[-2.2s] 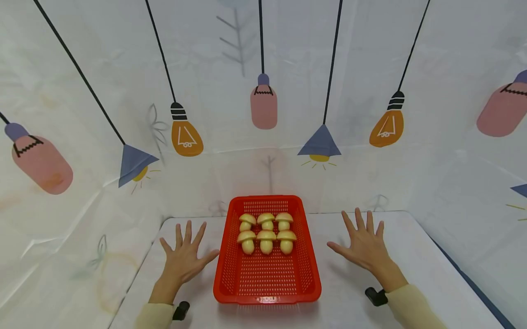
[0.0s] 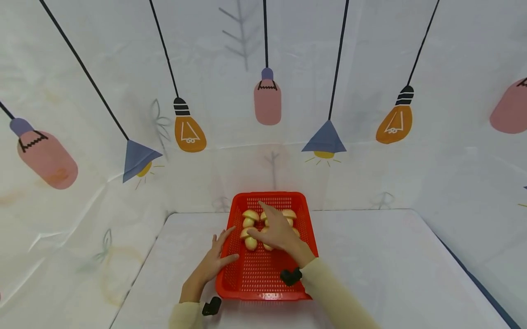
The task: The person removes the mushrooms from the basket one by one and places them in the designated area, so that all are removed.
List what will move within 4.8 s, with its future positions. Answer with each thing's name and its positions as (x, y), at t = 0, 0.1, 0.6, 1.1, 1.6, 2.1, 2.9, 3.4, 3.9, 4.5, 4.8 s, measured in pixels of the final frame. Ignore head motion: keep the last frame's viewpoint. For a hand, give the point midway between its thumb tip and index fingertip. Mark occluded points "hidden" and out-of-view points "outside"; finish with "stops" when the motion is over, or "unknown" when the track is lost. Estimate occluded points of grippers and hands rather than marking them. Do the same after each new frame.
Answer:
right hand: (253, 218) (250, 220) (247, 225) (246, 226) (245, 226) (244, 227) (243, 231) (244, 237) stops

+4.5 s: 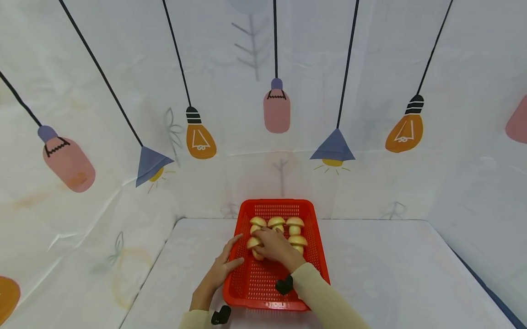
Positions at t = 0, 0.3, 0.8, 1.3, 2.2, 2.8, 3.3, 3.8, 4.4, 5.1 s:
yellow toy mushroom: (256, 246) (256, 244) (260, 244) (264, 241) (279, 243) (298, 242) (318, 239) (335, 240) (343, 262) (340, 263)
right hand: (253, 246) (254, 244) (256, 243) (260, 239) (281, 241) (301, 239) (320, 236) (339, 239) (347, 261) (344, 260)

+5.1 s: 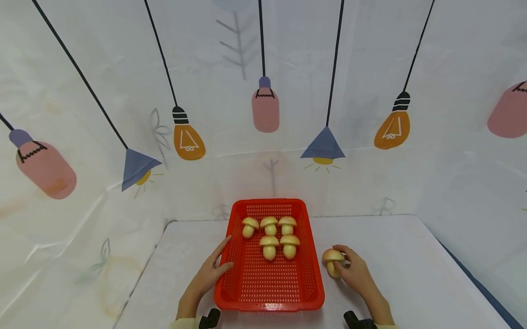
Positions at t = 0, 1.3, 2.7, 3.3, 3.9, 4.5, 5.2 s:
yellow toy mushroom: (269, 247) (269, 247) (269, 247) (269, 247) (262, 247) (263, 248) (261, 255)
right hand: (336, 258) (333, 244) (263, 230) (257, 233) (256, 240) (258, 244) (256, 256)

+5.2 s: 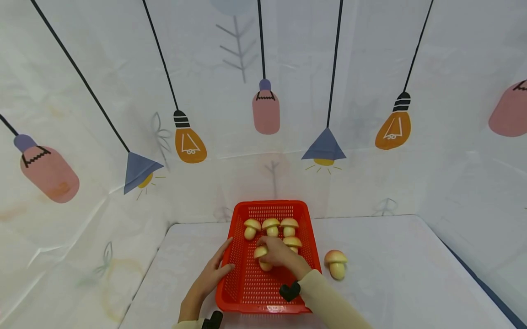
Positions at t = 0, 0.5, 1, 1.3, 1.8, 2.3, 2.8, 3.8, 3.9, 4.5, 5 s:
yellow toy mushroom: (263, 257) (263, 257) (262, 256) (262, 255) (263, 249) (269, 244) (288, 231) (326, 237) (329, 238) (341, 243) (349, 246)
right hand: (258, 258) (257, 259) (257, 257) (257, 256) (258, 248) (266, 241) (286, 227) (327, 234) (329, 234) (343, 241) (351, 244)

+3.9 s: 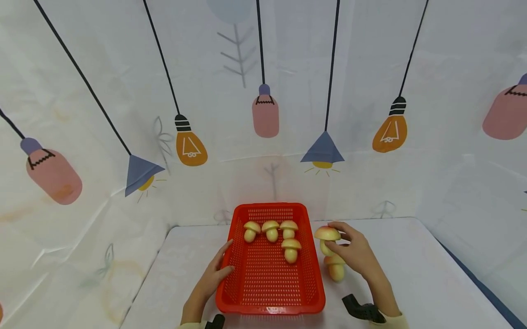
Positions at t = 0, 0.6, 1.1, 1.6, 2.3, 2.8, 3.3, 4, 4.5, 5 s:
yellow toy mushroom: (328, 239) (340, 244) (347, 247) (356, 253) (361, 264) (359, 263) (357, 263) (355, 261) (353, 261) (351, 260)
right hand: (328, 235) (341, 242) (349, 245) (359, 250) (365, 262) (363, 261) (360, 261) (352, 260) (347, 259) (346, 256)

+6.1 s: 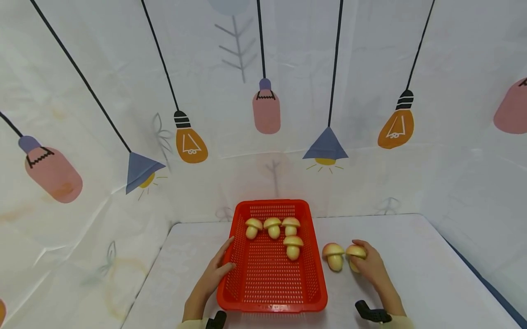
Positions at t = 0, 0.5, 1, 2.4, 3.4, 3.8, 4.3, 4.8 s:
yellow toy mushroom: (293, 247) (293, 247) (293, 247) (293, 247) (290, 251) (280, 247) (275, 251) (273, 251)
right hand: (356, 253) (354, 253) (355, 247) (296, 224) (278, 230) (275, 244) (273, 250) (271, 250)

